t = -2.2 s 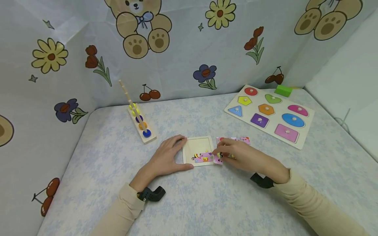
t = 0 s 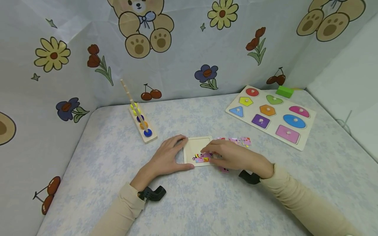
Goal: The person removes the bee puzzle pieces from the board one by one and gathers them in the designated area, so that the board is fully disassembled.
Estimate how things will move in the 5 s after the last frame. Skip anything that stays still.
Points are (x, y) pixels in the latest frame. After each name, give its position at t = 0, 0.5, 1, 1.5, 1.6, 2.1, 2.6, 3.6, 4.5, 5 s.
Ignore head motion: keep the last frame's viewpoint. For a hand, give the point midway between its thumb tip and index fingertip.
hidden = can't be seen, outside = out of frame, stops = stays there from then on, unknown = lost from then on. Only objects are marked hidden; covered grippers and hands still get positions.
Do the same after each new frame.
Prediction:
pink puzzle piece with bee stripes: (198, 159) (198, 159) (199, 159) (199, 159) (199, 159) (198, 159) (199, 161) (199, 161) (204, 161) (216, 162)
right hand: (208, 158) (206, 160) (204, 161) (204, 161) (204, 160) (204, 160) (204, 163) (205, 163) (206, 163) (216, 164)

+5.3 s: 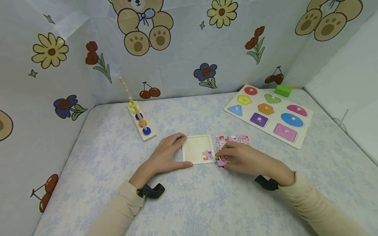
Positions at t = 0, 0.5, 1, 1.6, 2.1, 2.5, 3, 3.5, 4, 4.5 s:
pink puzzle piece with bee stripes: (221, 161) (229, 163) (235, 164) stops
right hand: (223, 163) (231, 165) (236, 167) (237, 167) (227, 160) (217, 155) (209, 156) stops

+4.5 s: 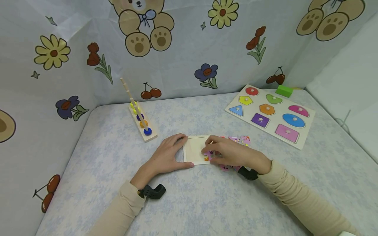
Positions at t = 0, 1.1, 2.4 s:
pink puzzle piece with orange mark: (209, 156) (222, 158) (247, 163)
right hand: (209, 159) (222, 161) (249, 166)

